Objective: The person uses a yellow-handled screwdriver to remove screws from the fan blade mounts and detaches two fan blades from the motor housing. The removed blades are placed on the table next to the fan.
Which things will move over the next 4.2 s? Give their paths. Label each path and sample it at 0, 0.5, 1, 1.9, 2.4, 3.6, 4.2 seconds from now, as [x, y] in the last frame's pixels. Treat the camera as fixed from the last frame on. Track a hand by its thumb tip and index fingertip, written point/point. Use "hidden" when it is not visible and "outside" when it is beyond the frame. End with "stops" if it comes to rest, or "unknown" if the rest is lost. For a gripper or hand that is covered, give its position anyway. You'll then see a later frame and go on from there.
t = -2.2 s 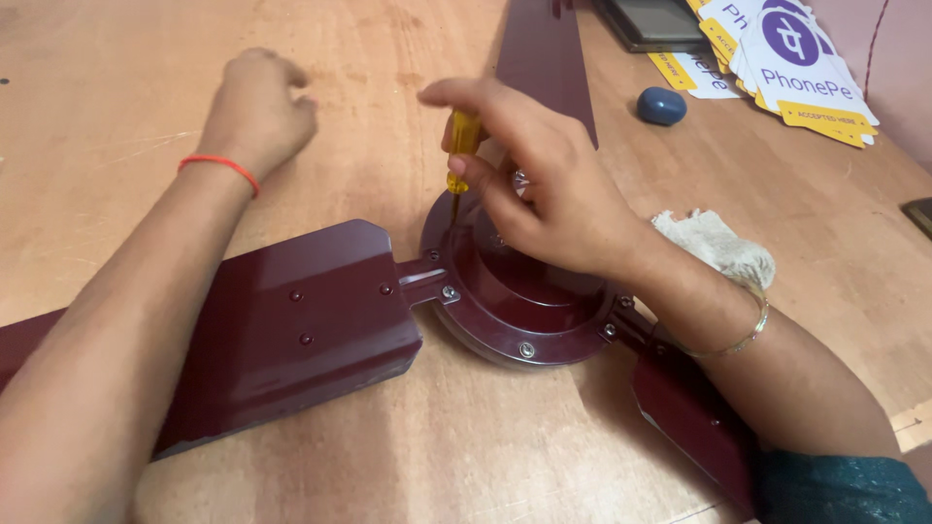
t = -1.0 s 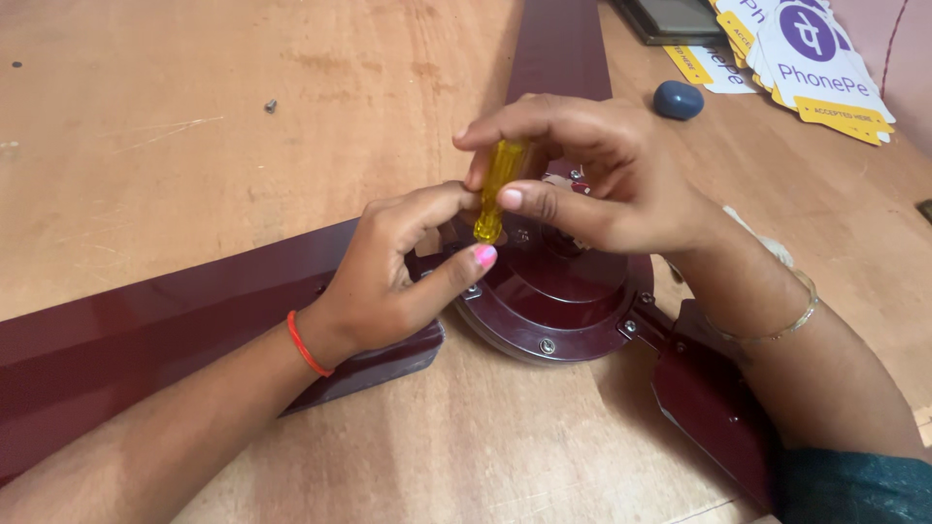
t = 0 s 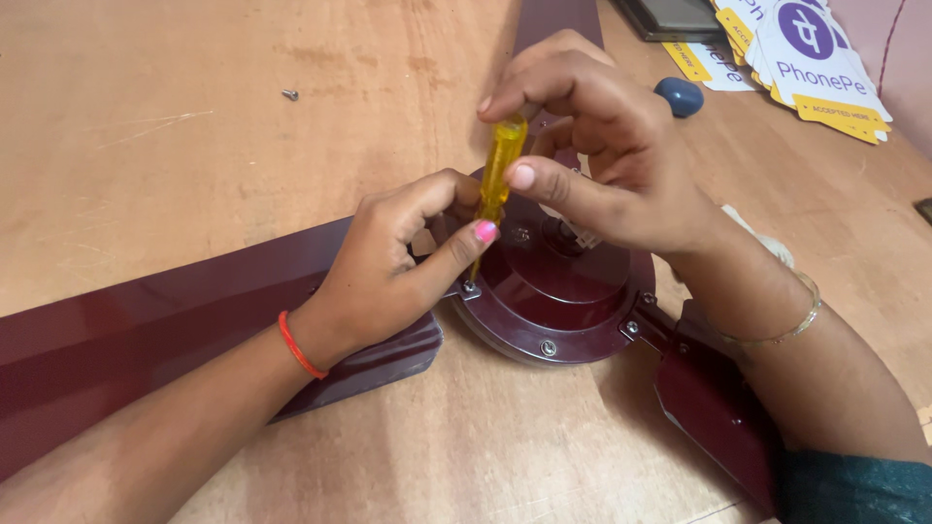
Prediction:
yellow-handled screwdriver: [494, 196] [492, 192] [481, 189] [488, 186] [491, 188] [499, 194] [467, 175]
left hand: [485, 231]/[489, 221] [483, 221]/[490, 220] [473, 214]/[488, 214] [479, 229]/[482, 222] [481, 227]/[492, 204] [496, 240]/[482, 216] [476, 213]/[461, 211]
right hand: [515, 173]/[502, 116] [525, 160]/[524, 103] [507, 152]/[512, 92] [518, 163]/[505, 86] [523, 160]/[512, 83] [514, 164]/[500, 101] [483, 178]/[479, 95]

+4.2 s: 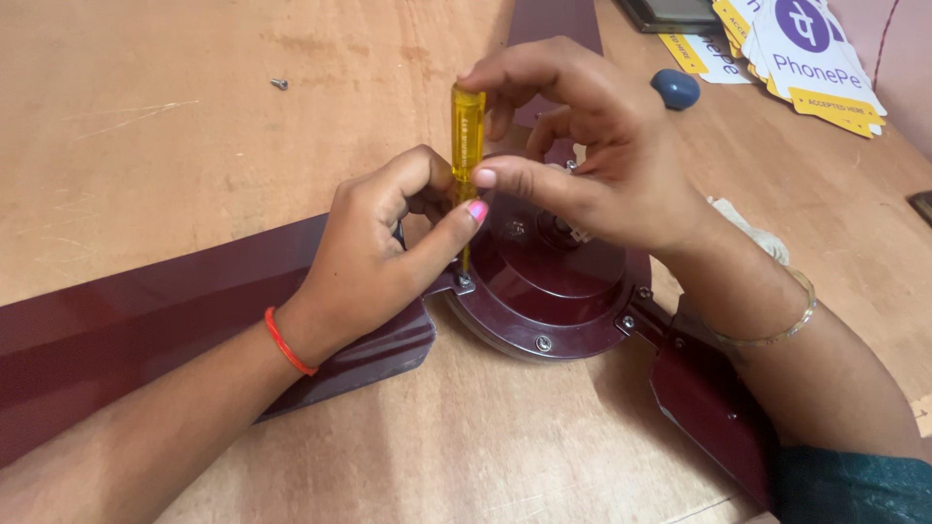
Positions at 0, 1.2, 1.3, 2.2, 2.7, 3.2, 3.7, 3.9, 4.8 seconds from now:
yellow-handled screwdriver: [466, 172] [482, 188] [482, 188] [484, 188] stops
left hand: [475, 210]/[460, 208] [485, 229]/[463, 223] [492, 236]/[455, 225] [486, 230]/[468, 212] [490, 236]/[462, 221] [486, 231]/[471, 216] [476, 227]/[487, 215] [485, 228]/[479, 222] [484, 226]/[485, 202]
right hand: [483, 174]/[479, 90] [511, 173]/[492, 78] [507, 180]/[497, 81] [498, 180]/[487, 107] [496, 183]/[482, 97] [511, 176]/[492, 80] [515, 168]/[492, 125] [515, 170]/[487, 97] [518, 169]/[487, 104]

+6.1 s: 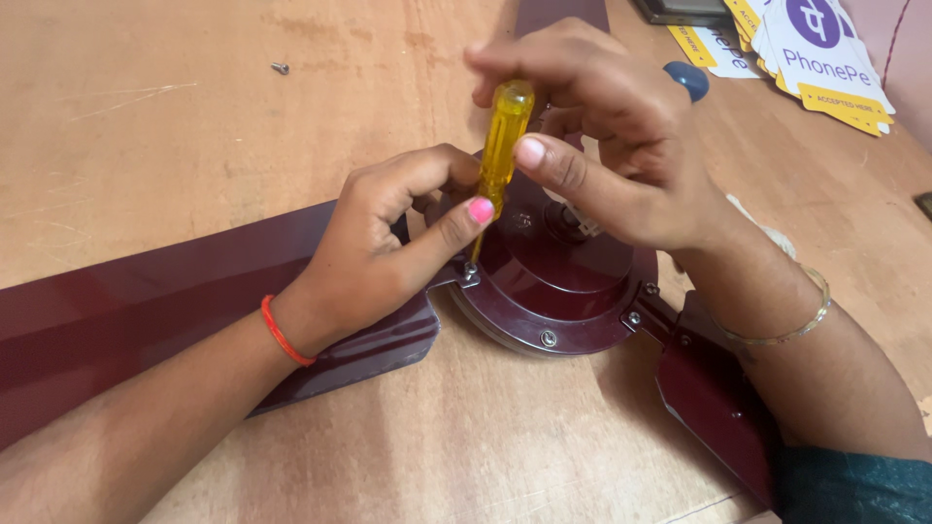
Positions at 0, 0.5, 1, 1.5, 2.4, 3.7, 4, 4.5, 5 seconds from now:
yellow-handled screwdriver: [497, 167] [496, 172] [505, 171] [506, 177] [527, 143] [501, 117] [503, 120] [500, 129] [504, 135]
maroon fan blade: [182, 335] [182, 335] [182, 335] [182, 335] [182, 335] [182, 335] [40, 327] [25, 262] [192, 283]
small metal screw: [472, 269] [472, 269] [473, 269] [475, 274] [481, 253] hidden [286, 77] stops
left hand: [488, 212]/[486, 203] [486, 218]/[490, 200] [464, 268]/[503, 197] [468, 286]/[499, 233] [479, 263]/[496, 226] [293, 101]/[278, 76] [372, 243]/[324, 162] [271, 314]/[269, 270] [303, 309]/[210, 218]
right hand: [521, 151]/[493, 66] [519, 152]/[496, 95] [525, 163]/[491, 102] [511, 182]/[484, 92] [551, 121]/outside [518, 109]/outside [516, 113]/outside [513, 122]/[514, 10] [516, 131]/[507, 12]

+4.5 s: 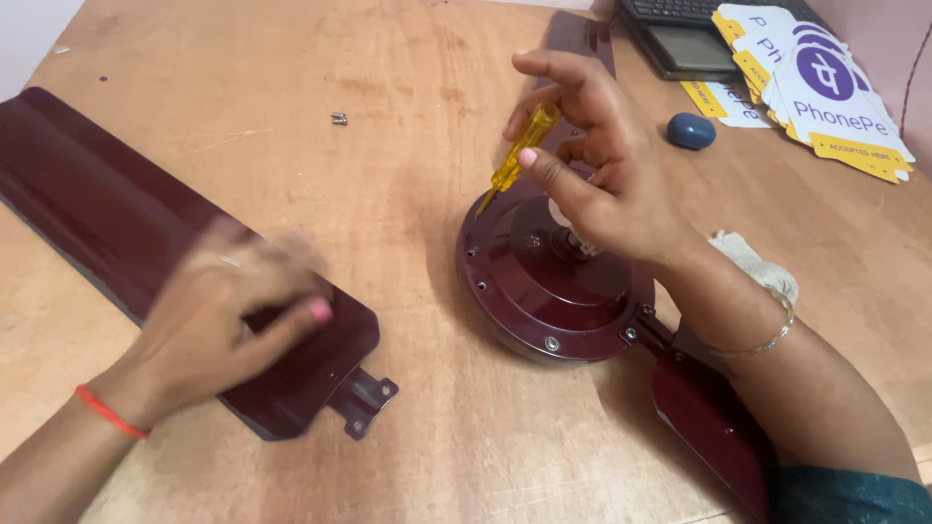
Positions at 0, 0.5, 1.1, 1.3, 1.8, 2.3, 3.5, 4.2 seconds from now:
yellow-handled screwdriver: [515, 160] [519, 165] [521, 161] [524, 153] [530, 165] [533, 176] [532, 201] [524, 237]
maroon fan blade: [167, 255] [263, 281] [272, 195] stops
maroon ceiling fan motor with blades: [556, 263] [556, 263] [556, 263] [556, 263] [561, 269] [569, 279] [561, 283] [552, 297]
left hand: [320, 316]/[317, 279] [343, 315]/[269, 235] [306, 245]/[290, 157] [362, 234]/[340, 144] [483, 320]/[470, 228] [513, 367]/[477, 277] [413, 118]/[412, 104] [281, 260]/[279, 273]
right hand: [527, 154]/[526, 68] [530, 161]/[521, 70] [538, 155]/[524, 77] [532, 142]/[531, 65] [553, 147]/[541, 70] [557, 151]/[558, 78] [529, 170]/[552, 86] [509, 209]/[520, 115]

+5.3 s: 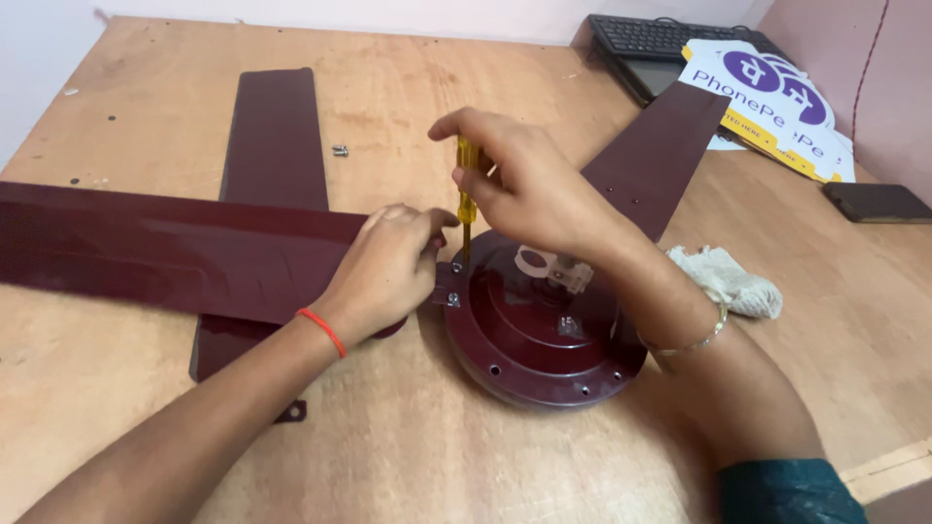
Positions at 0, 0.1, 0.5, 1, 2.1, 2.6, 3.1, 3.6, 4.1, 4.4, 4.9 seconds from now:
left hand: [422, 246]/[449, 226] [420, 248]/[449, 231] [447, 239]/[463, 229] [454, 240]/[458, 236] [448, 233]/[446, 242] [449, 236]/[448, 236] [454, 243]/[454, 237] [455, 243]/[447, 243] [451, 239]/[448, 237] stops
right hand: [461, 174]/[436, 129] [461, 175]/[439, 131] [465, 169]/[439, 125] [441, 187]/[441, 137] [446, 174]/[411, 137] [434, 183]/[434, 128] [443, 175]/[410, 109] [450, 173]/[422, 128] [439, 173]/[428, 140] [465, 171]/[425, 142] [462, 156]/[433, 132]

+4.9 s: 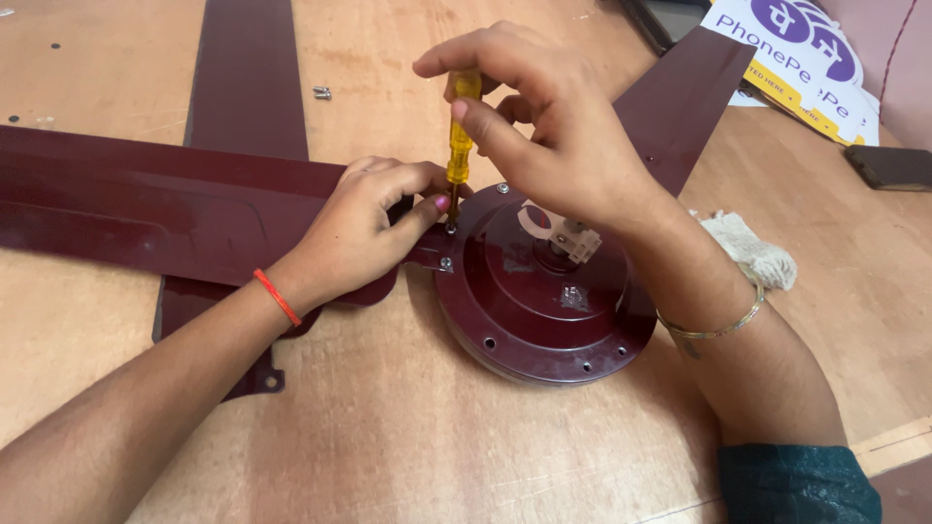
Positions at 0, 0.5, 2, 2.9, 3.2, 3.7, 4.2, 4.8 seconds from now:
right hand: [466, 106]/[431, 74] [443, 110]/[431, 63] [465, 104]/[436, 65] [445, 94]/[432, 48] [480, 101]/[444, 57] [486, 97]/[436, 57] [451, 104]/[441, 63] [447, 109]/[445, 66]

